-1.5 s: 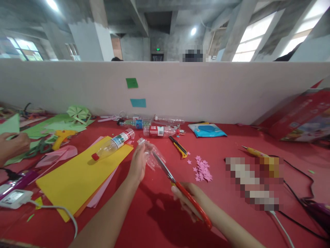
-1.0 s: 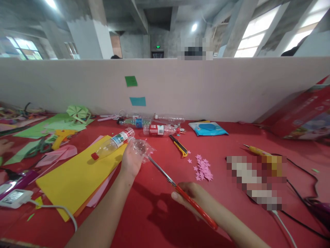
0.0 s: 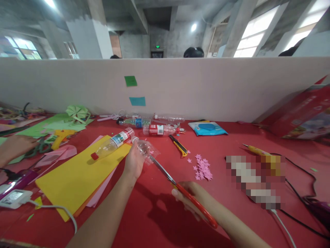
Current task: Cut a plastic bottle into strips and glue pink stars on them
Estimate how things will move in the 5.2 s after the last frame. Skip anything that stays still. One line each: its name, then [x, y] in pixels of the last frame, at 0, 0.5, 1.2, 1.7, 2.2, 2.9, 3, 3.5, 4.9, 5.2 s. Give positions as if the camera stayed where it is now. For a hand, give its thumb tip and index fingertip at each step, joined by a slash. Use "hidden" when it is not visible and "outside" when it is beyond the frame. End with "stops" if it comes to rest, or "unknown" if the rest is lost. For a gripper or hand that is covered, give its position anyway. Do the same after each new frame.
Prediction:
clear plastic bottle top section: [144, 149] [145, 150] [144, 149] [146, 150] [147, 150] [155, 155] [155, 155] [156, 156] hidden hidden
left hand: [138, 140]/[144, 142] [137, 140]/[143, 142] [137, 139]/[142, 142] [137, 140]/[143, 142] [139, 140]/[144, 141] [146, 144]/[152, 145] [145, 144]/[153, 146] [146, 145]/[154, 148] unknown

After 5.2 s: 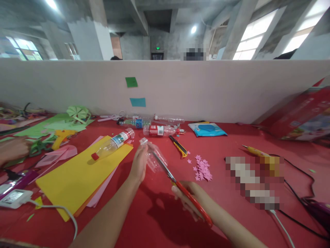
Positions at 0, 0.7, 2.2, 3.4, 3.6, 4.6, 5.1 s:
clear plastic bottle top section: hidden [145, 150] [146, 150] [152, 153] [154, 155] [157, 157] [157, 159]
right hand: [170, 186]/[179, 198] [170, 194]/[186, 200] [170, 191]/[183, 201] [167, 190]/[180, 199] [169, 188]/[179, 199] stops

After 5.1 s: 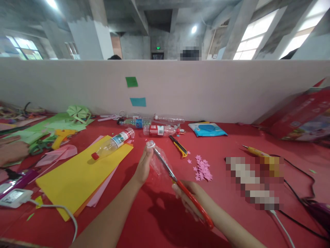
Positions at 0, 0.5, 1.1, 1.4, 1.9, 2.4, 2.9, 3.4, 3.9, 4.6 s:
clear plastic bottle top section: [157, 158] [157, 158] [144, 150] [144, 150] [147, 150] stops
left hand: [150, 150]/[154, 145] [151, 150]/[154, 147] [133, 140]/[138, 140] [133, 139]/[139, 141] [137, 139]/[143, 142] [138, 139]/[143, 142] [137, 139]/[143, 142] [138, 140]/[144, 142] [137, 140]/[142, 142] [139, 140]/[145, 143]
right hand: [170, 186]/[179, 197] [170, 187]/[182, 198] [174, 189]/[189, 197] [171, 193]/[186, 203] [171, 189]/[182, 201] [170, 190]/[182, 203] [169, 192]/[182, 203] [169, 190]/[181, 203] [167, 193]/[181, 203] [168, 191]/[178, 203]

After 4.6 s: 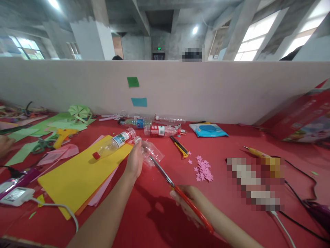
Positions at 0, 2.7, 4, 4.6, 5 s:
red-handled scissors: [178, 191] [180, 187] [184, 187] [183, 189] [182, 189]
right hand: [169, 191]/[179, 203] [169, 187]/[179, 200] [173, 193]/[188, 199] [172, 189]/[180, 202] [171, 190]/[181, 203]

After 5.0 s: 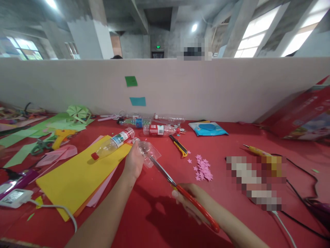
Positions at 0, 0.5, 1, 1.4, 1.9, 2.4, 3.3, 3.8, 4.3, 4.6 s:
clear plastic bottle top section: [147, 152] [146, 152] [148, 152] [151, 154] [152, 154] [154, 157] stops
left hand: [137, 140]/[144, 142] [137, 139]/[143, 142] [138, 140]/[144, 142] [141, 141]/[147, 143] [144, 143]/[149, 144] [146, 144]/[151, 146] [148, 146]/[152, 145] [148, 146]/[152, 144] [149, 147]/[153, 145] [150, 148]/[155, 146]

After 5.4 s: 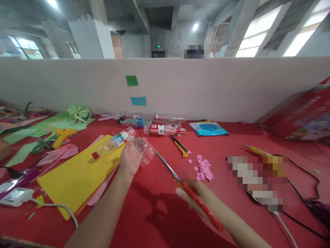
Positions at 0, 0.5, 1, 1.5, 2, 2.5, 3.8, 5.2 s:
right hand: [172, 192]/[189, 198] [174, 189]/[189, 198] [172, 191]/[190, 199] [172, 192]/[188, 200] [171, 194]/[186, 200] [172, 193]/[187, 200] [169, 191]/[182, 201] [169, 190]/[179, 200]

